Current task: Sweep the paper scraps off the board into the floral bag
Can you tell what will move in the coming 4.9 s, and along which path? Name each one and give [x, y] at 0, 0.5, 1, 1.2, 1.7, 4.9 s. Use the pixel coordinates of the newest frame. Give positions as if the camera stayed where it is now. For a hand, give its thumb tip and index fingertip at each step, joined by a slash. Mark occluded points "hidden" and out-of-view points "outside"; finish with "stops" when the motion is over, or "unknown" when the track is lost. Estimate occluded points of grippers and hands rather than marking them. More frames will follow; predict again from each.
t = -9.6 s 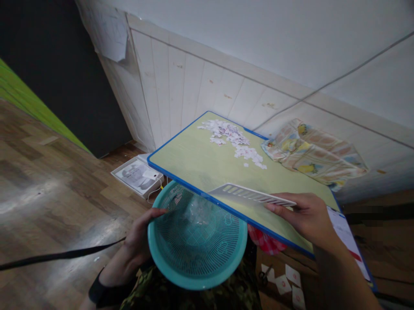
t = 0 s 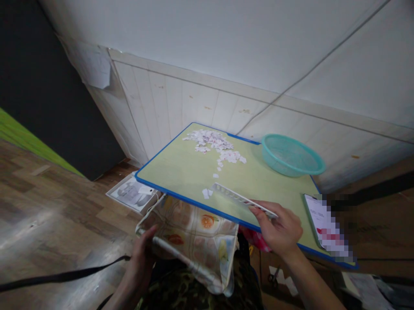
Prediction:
white slotted plastic scraper: [243, 201] [232, 214] [236, 209] [244, 181] [236, 170] [246, 154]
left hand: [157, 228]/[161, 225] [157, 227]/[160, 224] [157, 226]/[161, 223] [155, 226]/[159, 223] [151, 225]/[154, 222] [152, 224]/[153, 221]
right hand: [252, 205]/[249, 206] [245, 218]/[240, 217] [249, 212]/[247, 211] [252, 189]/[252, 187] [244, 177]/[243, 175] [252, 157]/[253, 157]

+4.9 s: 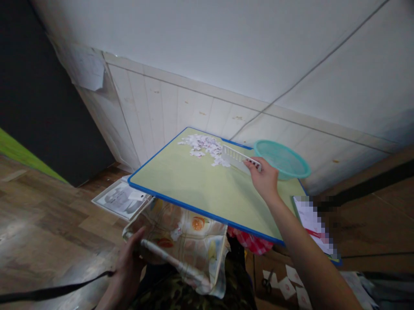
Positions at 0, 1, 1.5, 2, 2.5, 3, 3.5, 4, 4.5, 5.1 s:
white slotted plastic scraper: [239, 158] [239, 170] [233, 173] [229, 178] [228, 173] [223, 185] [227, 196] [221, 205] [228, 174] [221, 179]
right hand: [246, 162]/[246, 162] [247, 167]/[249, 168] [243, 170]/[244, 171] [240, 173]/[241, 173] [237, 170]/[238, 171] [232, 182]/[233, 183] [238, 197]/[238, 198] [233, 205]/[232, 206] [237, 175]/[237, 174] [230, 180]/[230, 179]

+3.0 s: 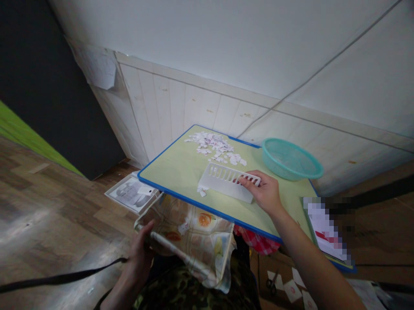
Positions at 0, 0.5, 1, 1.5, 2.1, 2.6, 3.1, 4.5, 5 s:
white slotted plastic scraper: [230, 183] [234, 194] [227, 202] [235, 171] [228, 177] [239, 178] [234, 166] [233, 188] [232, 167]
right hand: [239, 180]/[239, 181] [245, 195]/[245, 196] [239, 203]/[238, 204] [244, 173]/[244, 172] [237, 178]/[237, 177] [249, 180]/[249, 179] [243, 169]/[242, 168] [243, 190]/[241, 190] [240, 169]/[240, 168]

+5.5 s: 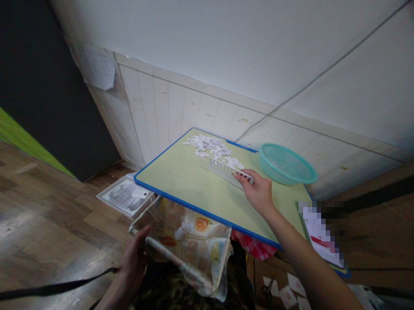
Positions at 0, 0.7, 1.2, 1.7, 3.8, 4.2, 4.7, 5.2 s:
white slotted plastic scraper: [230, 173] [201, 144] [218, 151] [213, 151] [243, 169] [239, 172] [237, 171] [236, 173]
right hand: [237, 175]/[236, 174] [208, 142]/[207, 141] [225, 148]/[225, 149] [221, 149]/[221, 148] [252, 168]/[253, 169] [251, 169]/[251, 170] [246, 170]/[247, 169] [245, 172]/[245, 171]

